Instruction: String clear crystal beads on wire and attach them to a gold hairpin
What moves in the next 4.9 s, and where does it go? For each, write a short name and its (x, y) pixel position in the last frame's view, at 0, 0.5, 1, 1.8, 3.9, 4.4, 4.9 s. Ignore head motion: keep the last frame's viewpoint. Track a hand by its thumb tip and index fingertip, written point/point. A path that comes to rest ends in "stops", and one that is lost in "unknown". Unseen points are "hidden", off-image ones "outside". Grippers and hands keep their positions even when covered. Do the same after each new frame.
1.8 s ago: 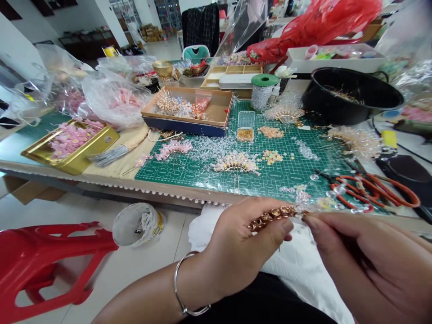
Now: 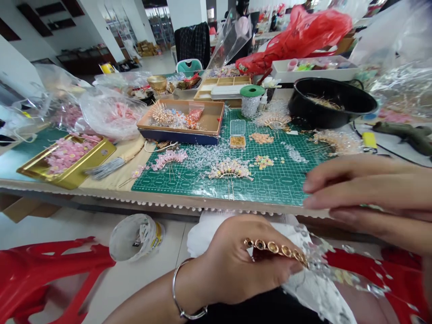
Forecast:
beaded gold hairpin: (290, 254) (308, 250) (294, 238) (301, 245) (300, 162) (333, 100) (375, 72)
red-handled scissors: (366, 183) (366, 183) (366, 183) (366, 183) (366, 183) (421, 154) outside
left hand: (303, 265)/(310, 269) (349, 275)/(311, 266) (317, 245)/(289, 240) (308, 253)/(276, 224) (309, 156)/(292, 169) (346, 97)/(328, 102) (359, 75)/(358, 84)

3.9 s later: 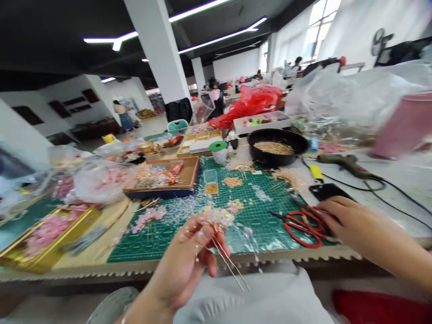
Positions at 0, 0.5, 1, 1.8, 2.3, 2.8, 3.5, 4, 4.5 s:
beaded gold hairpin: (217, 229) (243, 173) (273, 144) (280, 140) (281, 136) (264, 132) (274, 242) (300, 312) (284, 306)
red-handled scissors: (312, 214) (330, 190) (353, 158) (299, 148) (296, 144) (307, 172) (326, 220) stops
left hand: (218, 226)/(217, 234) (248, 171)/(242, 173) (264, 148)/(268, 151) (272, 140)/(272, 145) (271, 134)/(274, 138) (259, 136)/(257, 138) (271, 243)/(262, 240) (299, 321)/(285, 315) (285, 313)/(275, 314)

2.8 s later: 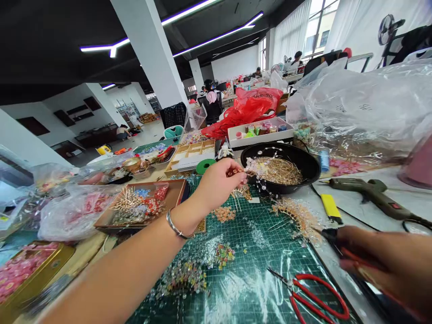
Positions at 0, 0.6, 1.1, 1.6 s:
beaded gold hairpin: (253, 169) outside hidden hidden
red-handled scissors: (319, 233) (351, 320) stops
left hand: (246, 174)/(243, 176) outside unknown

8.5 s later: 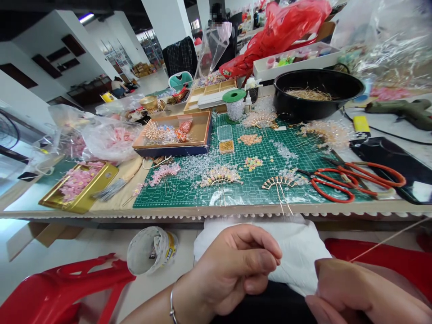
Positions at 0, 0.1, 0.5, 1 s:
thin gold wire: (371, 249) (370, 254) (374, 253) (405, 264)
left hand: (286, 266)/(277, 261) (287, 268)/(277, 261) (285, 277)/(271, 262) (302, 276)/(311, 282)

